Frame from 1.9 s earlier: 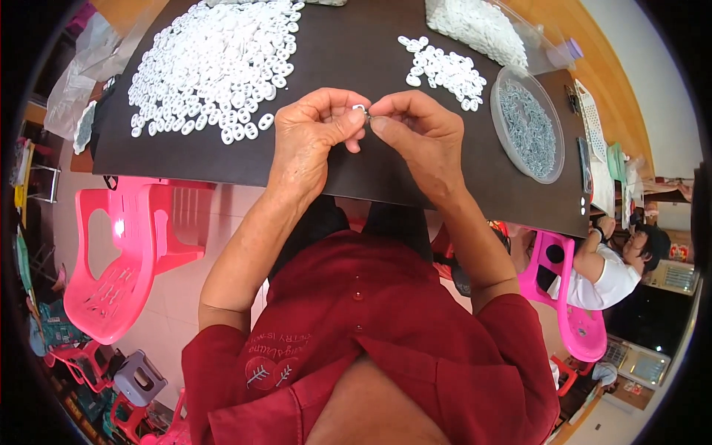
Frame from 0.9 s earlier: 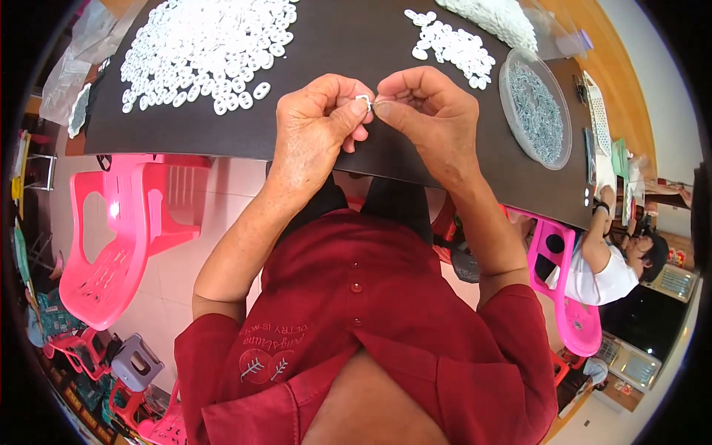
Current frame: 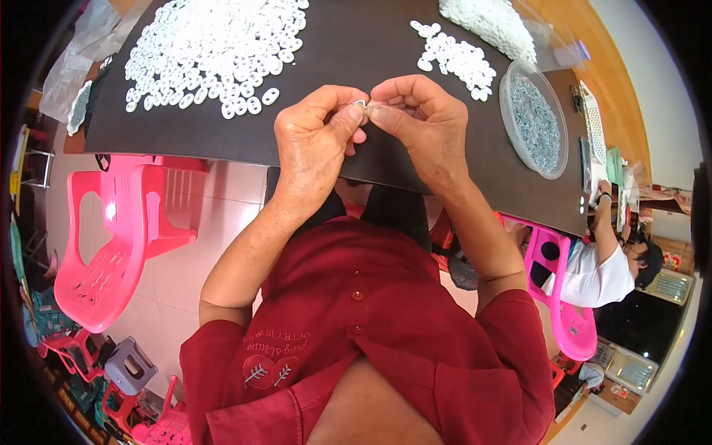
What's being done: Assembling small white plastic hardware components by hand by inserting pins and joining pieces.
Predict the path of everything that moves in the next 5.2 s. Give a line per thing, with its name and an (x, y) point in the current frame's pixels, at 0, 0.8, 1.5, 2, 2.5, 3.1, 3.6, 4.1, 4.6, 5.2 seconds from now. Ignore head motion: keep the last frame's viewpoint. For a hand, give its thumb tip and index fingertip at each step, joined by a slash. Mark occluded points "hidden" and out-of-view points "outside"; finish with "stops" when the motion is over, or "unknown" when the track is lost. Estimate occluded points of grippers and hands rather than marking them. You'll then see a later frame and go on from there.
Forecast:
small metal spring pin: (367, 108) (362, 112) (363, 116) (365, 115) (380, 104) (377, 102) (377, 96) (373, 100) (372, 103) hidden
white oval two-hole plastic shell: (425, 65) (425, 65) (425, 65) (425, 65) (425, 65) (428, 67) (394, 93) (386, 95) (380, 98) (375, 103)
left hand: (362, 107)/(367, 104) (354, 111)/(361, 109) (356, 114)/(362, 109) (358, 109)/(366, 106) (368, 102)/(373, 98) (366, 100)/(372, 97) (368, 95)/(371, 91) (363, 102)/(367, 93) (366, 104)/(369, 96) (370, 111)/(377, 93)
right hand: (374, 112)/(377, 93) (372, 112)/(371, 98) (373, 117)/(371, 114) (377, 115)/(374, 115) (428, 72)/(432, 66) (437, 69)/(432, 77) (405, 92)/(398, 104) (400, 93)/(390, 105) (393, 96)/(385, 106) (383, 102)/(381, 113)

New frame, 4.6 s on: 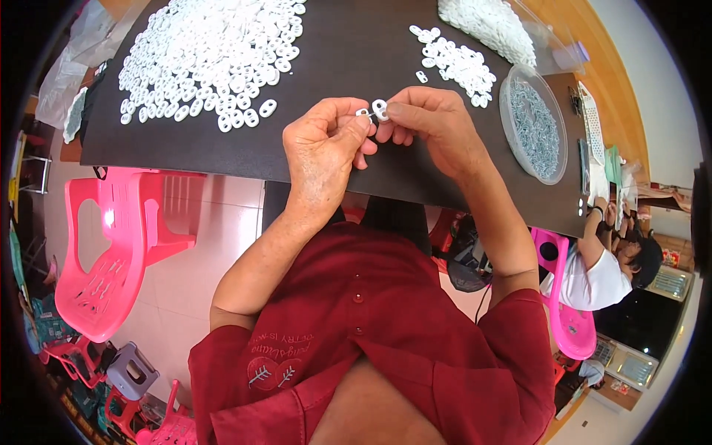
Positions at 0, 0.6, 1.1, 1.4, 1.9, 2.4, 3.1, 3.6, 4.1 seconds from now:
white oval two-hole plastic shell: (380, 109) (375, 115) (365, 108) (361, 102) (362, 108) (357, 112) (351, 116) (354, 124) (363, 124)
left hand: (366, 116)/(368, 107) (370, 122)/(377, 103) (361, 114)/(366, 97) (354, 106)/(360, 90) (353, 108)/(357, 93) (347, 110)/(352, 99) (330, 111)/(344, 102) (332, 125)/(346, 114) (342, 120)/(357, 117)
right hand: (393, 107)/(385, 116) (383, 114)/(381, 124) (376, 115)/(371, 108) (370, 123)/(365, 94) (363, 123)/(366, 100) (357, 125)/(359, 105) (346, 128)/(351, 110) (347, 130)/(358, 115) (353, 131)/(370, 115)

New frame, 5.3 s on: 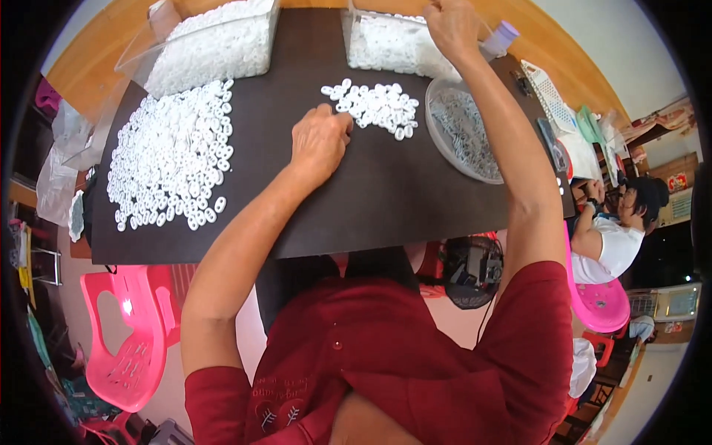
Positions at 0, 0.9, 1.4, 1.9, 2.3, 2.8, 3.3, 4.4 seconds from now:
small white plastic insert: hidden (341, 147) (335, 187) (345, 204) (329, 193) (324, 190) (313, 198) (300, 196)
small metal spring pin: hidden hidden hidden hidden hidden hidden (325, 195) (310, 195)
left hand: (342, 135)/(344, 127) (336, 152)/(335, 140) (332, 190)/(332, 185) (346, 208)/(344, 199) (331, 193)/(330, 190) (324, 191)/(324, 185) (316, 195)/(320, 193) (305, 194)/(310, 191)
right hand: (426, 15)/(429, 6) (440, 127)/(439, 121) (442, 123)/(441, 121) (437, 124)/(439, 125) (449, 122)/(452, 121) (456, 122)/(456, 119) (335, 196)/(331, 183) (315, 192)/(315, 183)

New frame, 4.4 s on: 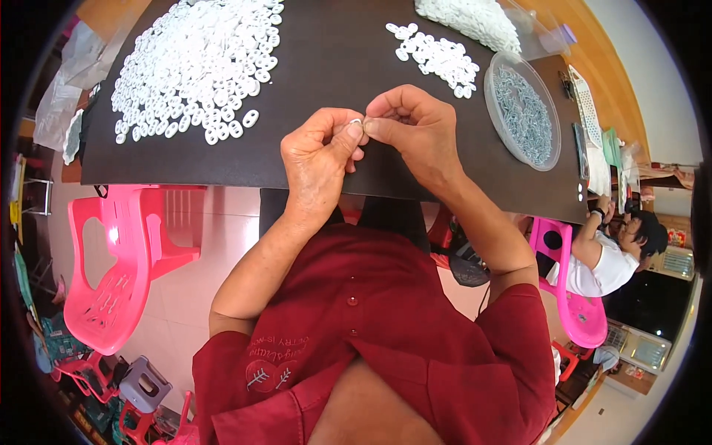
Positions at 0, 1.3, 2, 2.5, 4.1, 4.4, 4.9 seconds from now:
small white plastic insert: (357, 123) (349, 108) (347, 108) (347, 112) (340, 116) (339, 112) (343, 111)
small metal spring pin: (364, 126) (359, 107) (357, 107) (355, 107) hidden hidden hidden
white oval two-hole plastic shell: (402, 53) (402, 53) (388, 65) (367, 99) (345, 109) (342, 103) (342, 102)
left hand: (359, 124)/(364, 122) (347, 107)/(353, 104) (346, 109)/(350, 100) (350, 112)/(352, 104) (346, 117)/(346, 94) (337, 111)/(341, 90) (334, 110)/(336, 90)
right hand: (372, 124)/(373, 114) (415, 56)/(415, 54) (394, 68)/(398, 62) (375, 101)/(369, 89) (358, 111)/(351, 101) (350, 121)/(347, 100) (352, 117)/(353, 98)

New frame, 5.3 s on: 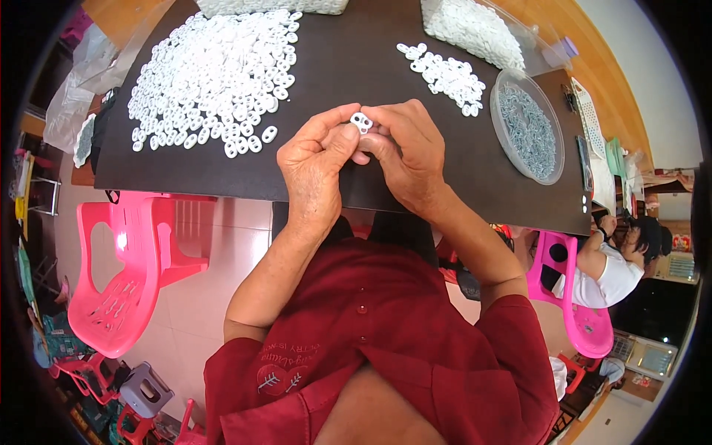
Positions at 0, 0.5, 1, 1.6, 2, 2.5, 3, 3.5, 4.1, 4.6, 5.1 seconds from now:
white oval two-hole plastic shell: (362, 121) (359, 127) (354, 129) (354, 131) (354, 133) (351, 135) (357, 129) (354, 134) (358, 140) (387, 123) (525, 2)
left hand: (352, 127)/(354, 110) (350, 128)/(352, 115) (345, 130)/(347, 116) (343, 134)/(345, 120) (343, 133)/(346, 123) (341, 132)/(344, 127) (342, 128)/(348, 122) (339, 132)/(350, 119) (343, 132)/(350, 130) (371, 109)/(372, 96) (425, 72)/(423, 50)
right hand: (368, 136)/(371, 116) (365, 141)/(369, 119) (360, 143)/(361, 116) (357, 144)/(360, 116) (360, 145)/(362, 123) (357, 146)/(357, 124) (361, 136)/(366, 120) (348, 144)/(358, 127) (354, 142)/(362, 133) (392, 127)/(397, 121) (533, 4)/(534, 2)

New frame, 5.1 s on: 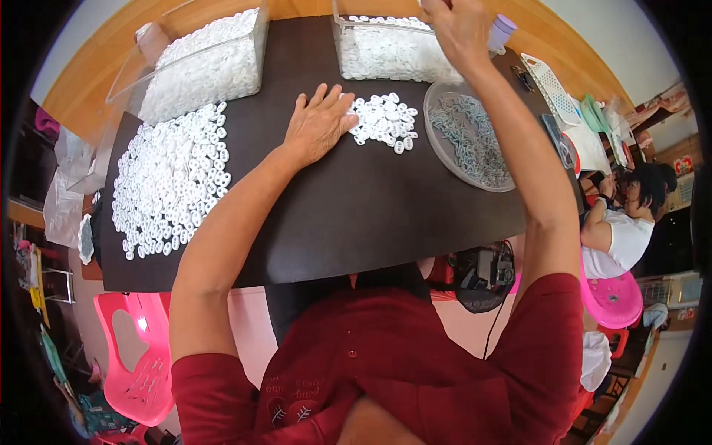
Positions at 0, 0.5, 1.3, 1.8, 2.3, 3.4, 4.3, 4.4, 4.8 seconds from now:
left hand: (353, 119)/(347, 96) (337, 145)/(349, 126) (333, 169)/(335, 166) (336, 167)/(338, 163) (337, 179)/(335, 171) (354, 248)/(347, 247) (355, 238)/(348, 236) stops
right hand: (431, 2)/outside (424, 5)/outside (403, 169)/(403, 163) (453, 126)/(450, 120) (428, 129)/(432, 129) (445, 133)/(447, 134) (460, 130)/(454, 119) stops

